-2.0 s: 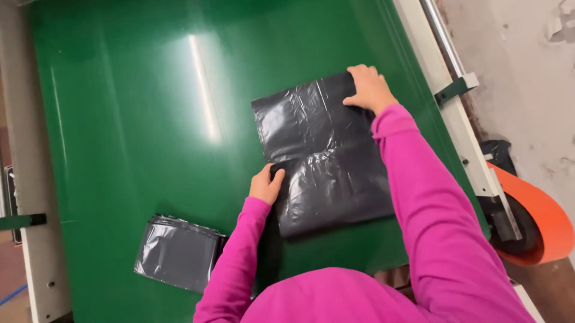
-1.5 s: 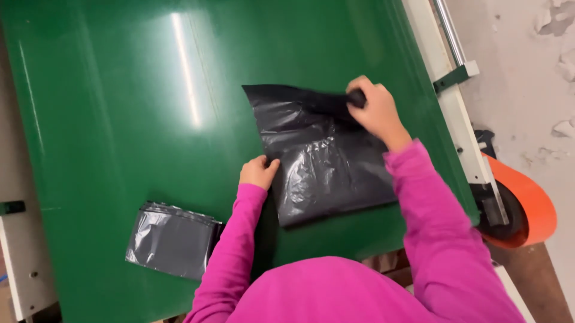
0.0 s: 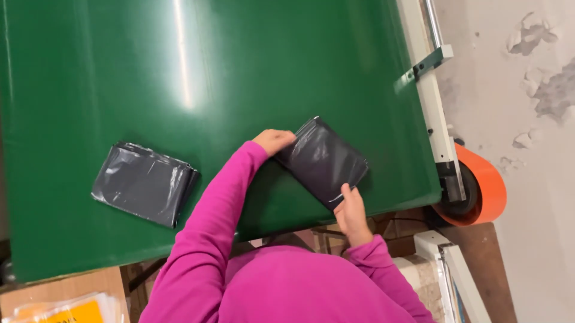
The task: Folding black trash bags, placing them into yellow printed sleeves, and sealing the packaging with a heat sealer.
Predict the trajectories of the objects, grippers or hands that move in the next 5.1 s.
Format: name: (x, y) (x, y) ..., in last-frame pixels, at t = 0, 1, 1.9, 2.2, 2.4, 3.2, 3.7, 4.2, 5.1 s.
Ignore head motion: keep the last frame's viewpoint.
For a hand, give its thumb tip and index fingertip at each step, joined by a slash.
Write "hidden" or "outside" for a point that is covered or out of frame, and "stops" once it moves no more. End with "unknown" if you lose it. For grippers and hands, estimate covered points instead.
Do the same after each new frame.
black trash bag bundle: (323, 162) (312, 171) (309, 184) (314, 194) (332, 193) (292, 222) (285, 231) (264, 182) hidden
black trash bag bundle: (145, 184) (145, 184) (145, 184) (145, 184) (145, 184) (145, 184) (145, 184) (145, 184) (174, 217)
yellow printed sleeve: (72, 314) outside outside (172, 192) (246, 141) (259, 146) (252, 180) (236, 176) (234, 198)
left hand: (289, 132)/(297, 146) outside outside (231, 188)/(228, 186) (275, 170)/(268, 165) (286, 182)/(285, 175) (241, 225)/(237, 221) (223, 203)/(217, 200) outside
right hand: (344, 185)/(338, 181) (320, 175)/(329, 165) (314, 185)/(321, 179) (326, 189)/(324, 177) (347, 189)/(342, 177) (299, 202)/(298, 187) (306, 195)/(309, 198) (312, 165)/(315, 171) (167, 216)/(169, 204)

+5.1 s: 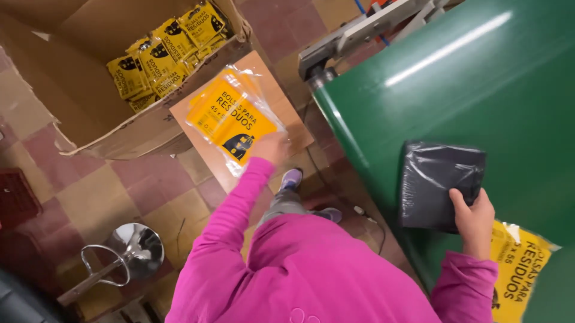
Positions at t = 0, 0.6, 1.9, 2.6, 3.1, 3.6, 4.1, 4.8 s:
black trash bag bundle: (441, 187) (444, 194) (412, 191) (391, 195) hidden hidden hidden hidden
yellow printed sleeve: (238, 121) (239, 113) (471, 121) (423, 151) (547, 238) (509, 231) (501, 232) outside
left hand: (293, 146)/(288, 141) (253, 131)/(252, 131) (449, 168)/(456, 161) (369, 165)/(369, 160) (490, 219)/(501, 213) (516, 264)/(547, 248) (508, 273)/(542, 250) outside
right hand: (454, 189)/(462, 183) (454, 201)/(459, 197) (435, 196)/(441, 190) (431, 207)/(426, 211) outside/(574, 272) (513, 282)/(509, 284) (504, 278)/(505, 277) outside

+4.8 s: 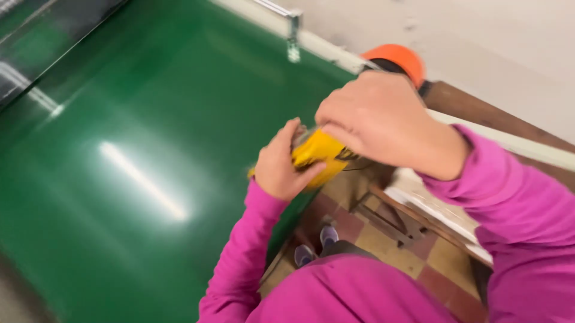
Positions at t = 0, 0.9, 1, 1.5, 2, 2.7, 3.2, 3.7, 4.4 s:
yellow printed sleeve: hidden (512, 212) (515, 206) (513, 204) (503, 205) (539, 196) (538, 209) stops
yellow printed sleeve: (314, 154) (541, 180) (513, 179) (502, 163) (489, 168) (525, 158) (510, 166) (490, 176) (502, 179)
white heat sealer with lever arm: (508, 148) (508, 148) (508, 148) (508, 148) (508, 148) (508, 148) (495, 164) (492, 171) (499, 171)
left hand: (326, 162)/(293, 117) (454, 159)/(449, 164) (452, 155)/(444, 157) (449, 138)/(437, 142) (441, 142)/(429, 144) (478, 179)/(467, 159) (489, 202)/(484, 176) (471, 196)/(470, 182) (487, 199)/(476, 175)
right hand: (328, 127)/(331, 122) (519, 191)/(517, 189) (525, 193)/(524, 191) (543, 201)/(542, 198) (534, 199)/(532, 196) (561, 191)/(570, 191) (531, 166)/(546, 167) (527, 178)/(541, 182) (534, 176)/(551, 175)

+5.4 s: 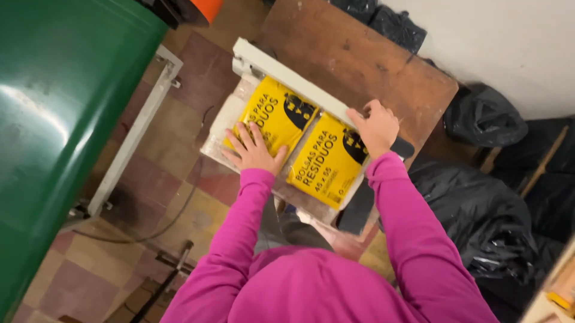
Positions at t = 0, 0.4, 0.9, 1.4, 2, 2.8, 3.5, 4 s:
yellow printed sleeve: (330, 161) (315, 163) (321, 144) (334, 133) (341, 127) (341, 127) (341, 127) (349, 123)
yellow printed sleeve: (272, 121) (229, 132) (229, 132) (229, 132) (277, 90) (282, 92) (240, 111) (234, 108)
white heat sealer with lever arm: (319, 99) (312, 103) (322, 82) (326, 72) (332, 82) (326, 81) (283, 76) (307, 66)
left hand: (284, 148)/(250, 122) (357, 170)/(339, 141) (353, 165)/(326, 133) (334, 170)/(316, 142) (291, 113)/(261, 88) (283, 111)/(255, 93) (220, 112)/(188, 99) (206, 110)/(195, 107)
right hand: (348, 112)/(364, 112) (344, 116)/(360, 114) (351, 93)/(367, 91) (358, 83)/(375, 80) (368, 89)/(383, 86) (360, 92)/(374, 92) (308, 79)/(323, 78) (309, 107)/(319, 101)

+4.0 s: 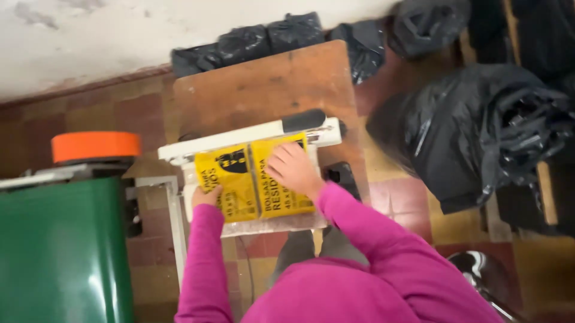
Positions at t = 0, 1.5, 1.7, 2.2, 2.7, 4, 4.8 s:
yellow printed sleeve: (284, 177) outside outside outside hidden hidden hidden
yellow printed sleeve: (226, 183) outside outside outside hidden hidden hidden
left hand: (219, 186)/(212, 186) outside outside outside outside outside outside
right hand: (268, 164)/(273, 157) outside outside outside outside outside outside

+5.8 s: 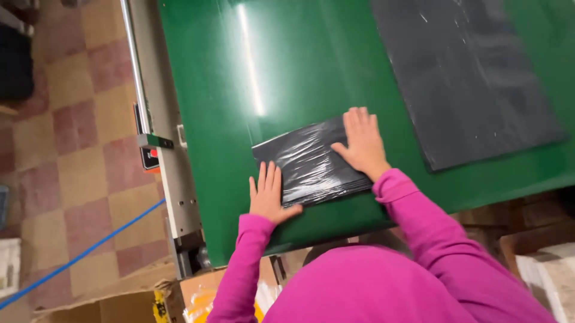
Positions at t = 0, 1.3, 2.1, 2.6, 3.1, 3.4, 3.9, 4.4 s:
black trash bag bundle: (314, 164) (278, 157) stops
black trash bag bundle: (467, 72) (429, 35) (420, 63) (408, 54) (423, 72) (427, 87) (415, 108) (417, 120)
left hand: (300, 200)/(277, 164) (440, 160)/(430, 124) (364, 92)/(359, 89) (352, 84)/(344, 85) (343, 72)/(340, 71) (414, 95)/(407, 69) (369, 166)/(361, 144) (384, 111)/(374, 117)
right hand: (329, 147)/(344, 113) (487, 101)/(493, 97) (446, 13)/outside (429, 6)/outside (475, 103)/(467, 79) (391, 89)/(400, 61) (421, 132)/(422, 110) (441, 145)/(436, 138)

